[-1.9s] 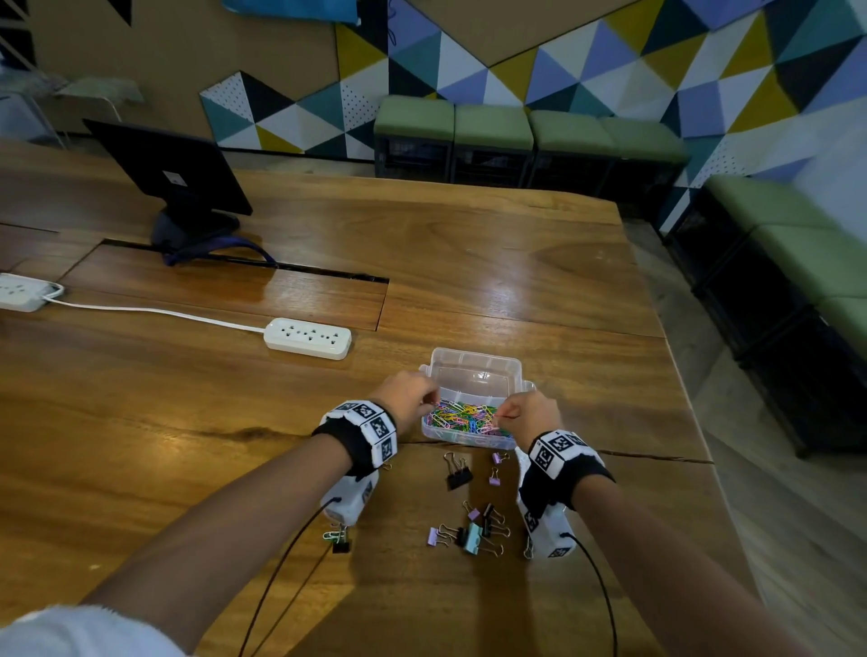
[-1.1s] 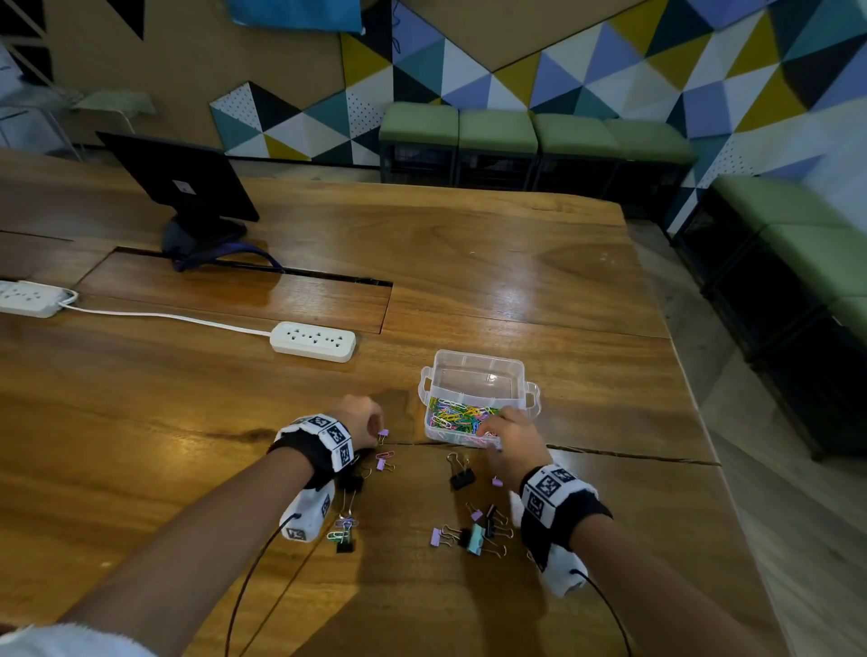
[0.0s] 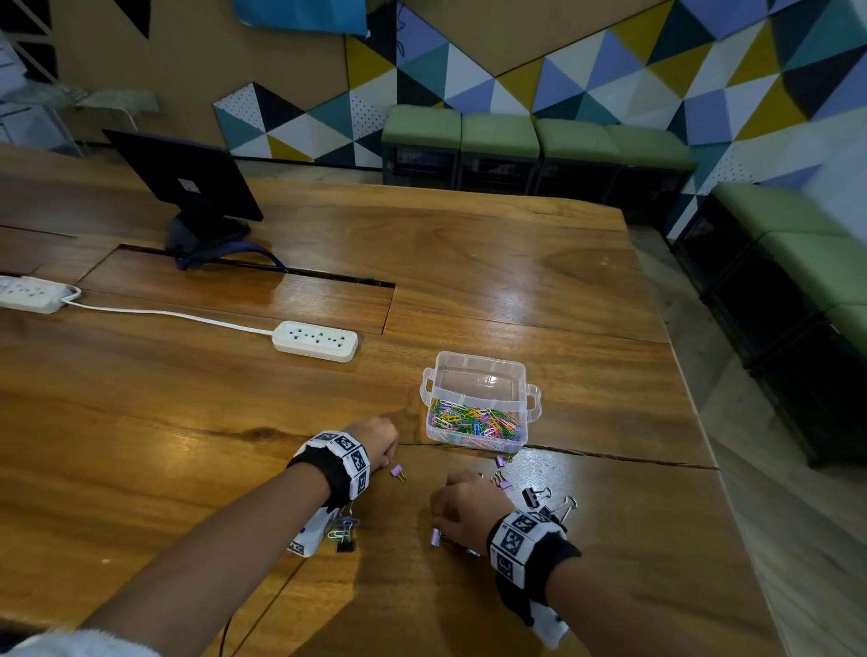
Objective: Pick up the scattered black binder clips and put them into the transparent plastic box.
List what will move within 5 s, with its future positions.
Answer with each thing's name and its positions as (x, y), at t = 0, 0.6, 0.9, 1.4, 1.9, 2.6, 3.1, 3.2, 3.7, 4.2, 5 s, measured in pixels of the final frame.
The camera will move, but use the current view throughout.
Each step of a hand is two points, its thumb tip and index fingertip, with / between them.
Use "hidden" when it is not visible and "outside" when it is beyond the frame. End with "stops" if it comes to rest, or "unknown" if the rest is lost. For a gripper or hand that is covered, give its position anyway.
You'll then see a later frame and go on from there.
bunch of black binder clips: (491, 526) (497, 523) (515, 504) (512, 530) (512, 520) (512, 520) (512, 520) (512, 520) (513, 538) (498, 541) (494, 554)
small black binder clip: (345, 546) (345, 546) (345, 546) (345, 546) (345, 546) (369, 541) (398, 545) (415, 540) (425, 539) stops
black binder clip: hidden hidden hidden (351, 458) (351, 458) (351, 458) (351, 458) (351, 458) hidden hidden (371, 478)
left hand: (384, 455)/(388, 453) (448, 407)/(470, 406) (440, 416)/(457, 412) (338, 476)/(344, 463) (334, 540)/(338, 515) (351, 526)/(349, 515) (346, 508)/(348, 495) (348, 509)/(348, 498) (433, 435)/(431, 433) (447, 405)/(463, 402) (384, 500)/(386, 453)
right hand: (436, 515)/(437, 513) (484, 523)/(476, 515) (499, 526)/(500, 481) (486, 542)/(488, 528) (393, 525)/(389, 524) (391, 544)/(394, 534) (398, 554)/(392, 525) (414, 548)/(406, 523) (496, 507)/(507, 473) (511, 543)/(497, 518) (530, 574)/(530, 569)

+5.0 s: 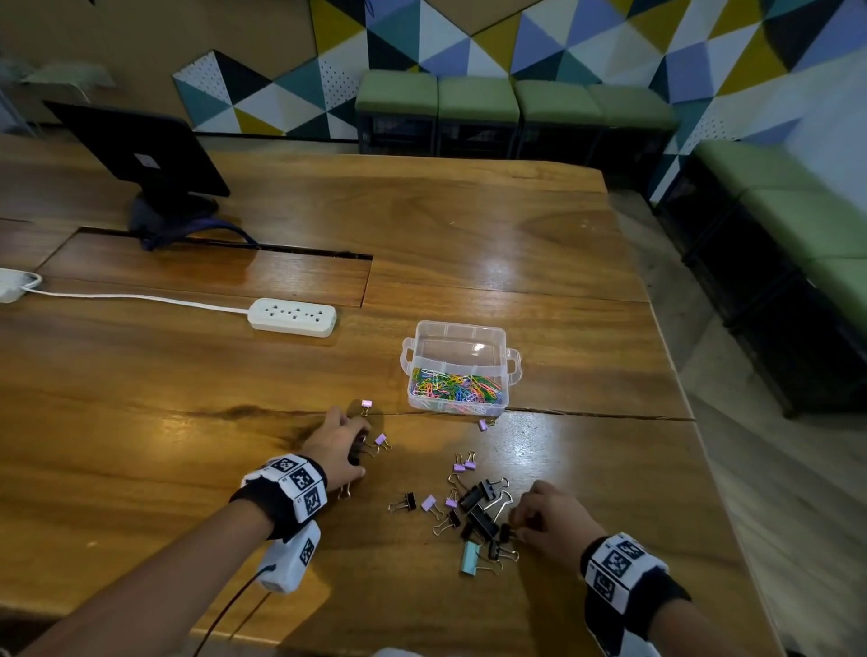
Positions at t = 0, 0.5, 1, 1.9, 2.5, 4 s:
teal binder clip: (470, 557) (470, 557) (470, 557) (470, 557) (461, 536) (481, 441)
bunch of black binder clips: (478, 512) (478, 512) (478, 512) (484, 524) (473, 504) (484, 459)
black binder clip: (356, 448) (394, 473) (401, 473) (412, 486) (420, 495) (448, 365)
small purple binder clip: (381, 439) (419, 467) (418, 468) hidden hidden hidden
left hand: (369, 468)/(369, 423) (403, 506)/(420, 440) (398, 446)/(403, 415) (427, 513)/(437, 465) (418, 510)/(425, 479) (430, 377)/(446, 373)
right hand: (514, 528)/(514, 524) (515, 514)/(519, 517) (491, 382)/(489, 383) (481, 559)/(462, 495) (467, 530)/(459, 472) (484, 482)/(472, 451)

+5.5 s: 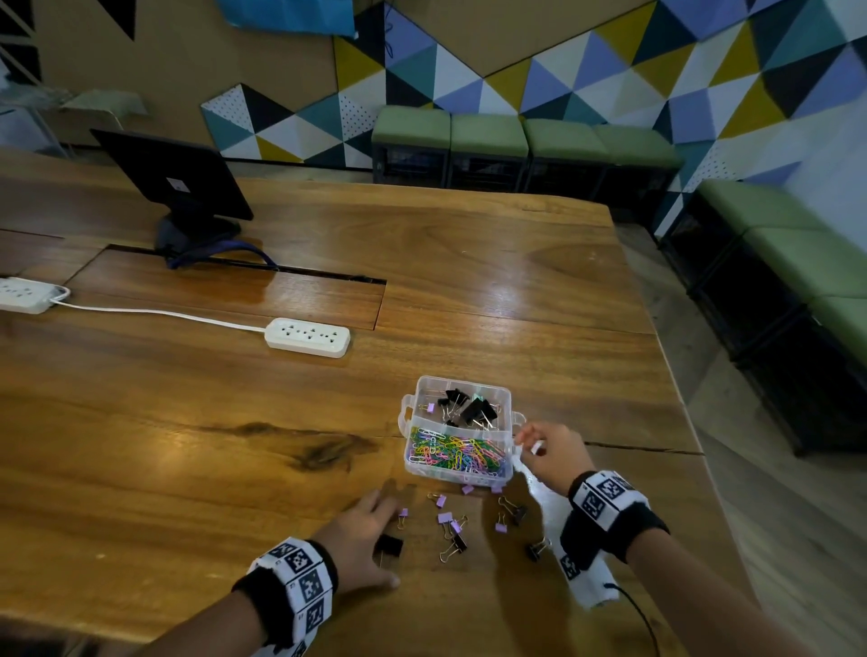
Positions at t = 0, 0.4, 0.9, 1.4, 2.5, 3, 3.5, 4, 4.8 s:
black binder clip: (389, 545) (407, 535) (412, 536) (418, 537) hidden hidden hidden (414, 457) hidden
small purple binder clip: (444, 517) (444, 517) (445, 519) (433, 534) hidden hidden hidden hidden hidden
black binder clip: (515, 512) (519, 515) (495, 523) (507, 555) hidden (503, 512) (492, 530) stops
left hand: (403, 578)/(406, 501) (409, 549)/(427, 482) (465, 553)/(460, 482) (435, 556)/(421, 480) (433, 541)/(439, 501) (406, 503)/(430, 465) (405, 497)/(422, 491) (421, 461)/(430, 454) (425, 399)/(445, 384)
right hand: (525, 450)/(516, 447) (505, 548)/(508, 497) (464, 532)/(478, 488) (486, 573)/(481, 514) (487, 535)/(485, 537) (493, 518)/(493, 518) (472, 429)/(469, 427) (488, 406)/(470, 392) (502, 539)/(489, 510)

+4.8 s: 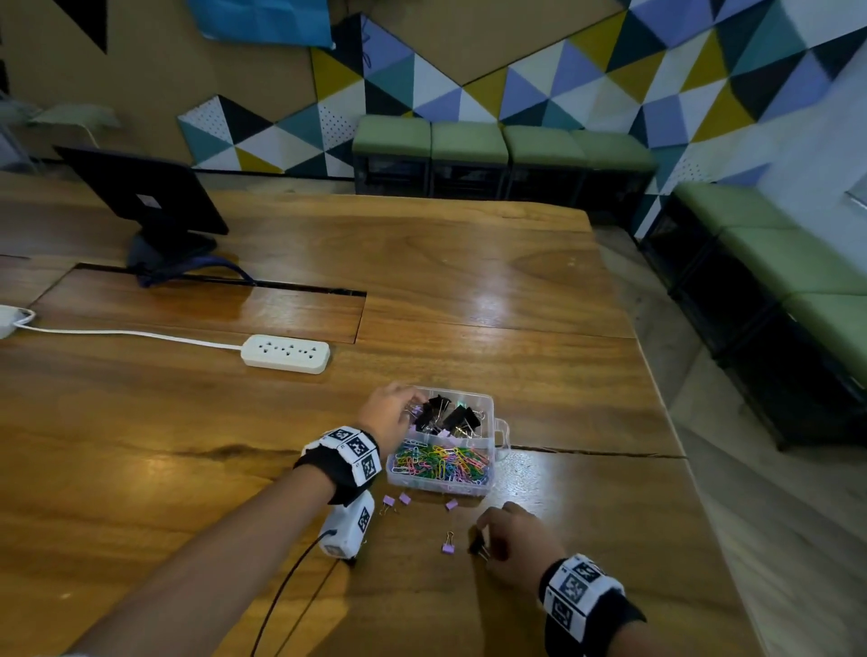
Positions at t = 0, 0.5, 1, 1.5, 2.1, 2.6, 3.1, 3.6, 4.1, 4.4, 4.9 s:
black binder clip: (477, 543) (457, 536) (456, 552) (455, 548) (472, 511) hidden hidden hidden hidden hidden hidden
left hand: (406, 413)/(426, 398) (399, 533)/(379, 478) (389, 570)/(415, 484) (389, 526)/(397, 510) (389, 520)/(399, 526) (394, 542)/(402, 529) (417, 483)/(423, 480) (421, 397)/(434, 392) (396, 486)/(385, 469) (384, 521)/(387, 503) (394, 446)/(393, 436)
right hand: (487, 555)/(473, 525) (445, 540)/(434, 493) (441, 570)/(434, 508) (451, 563)/(445, 535) (468, 521)/(459, 527) (483, 406)/(465, 399) (495, 409)/(482, 407) (494, 434)/(479, 427) (488, 460)/(481, 446) (490, 465)/(478, 451) (484, 476)/(478, 460)

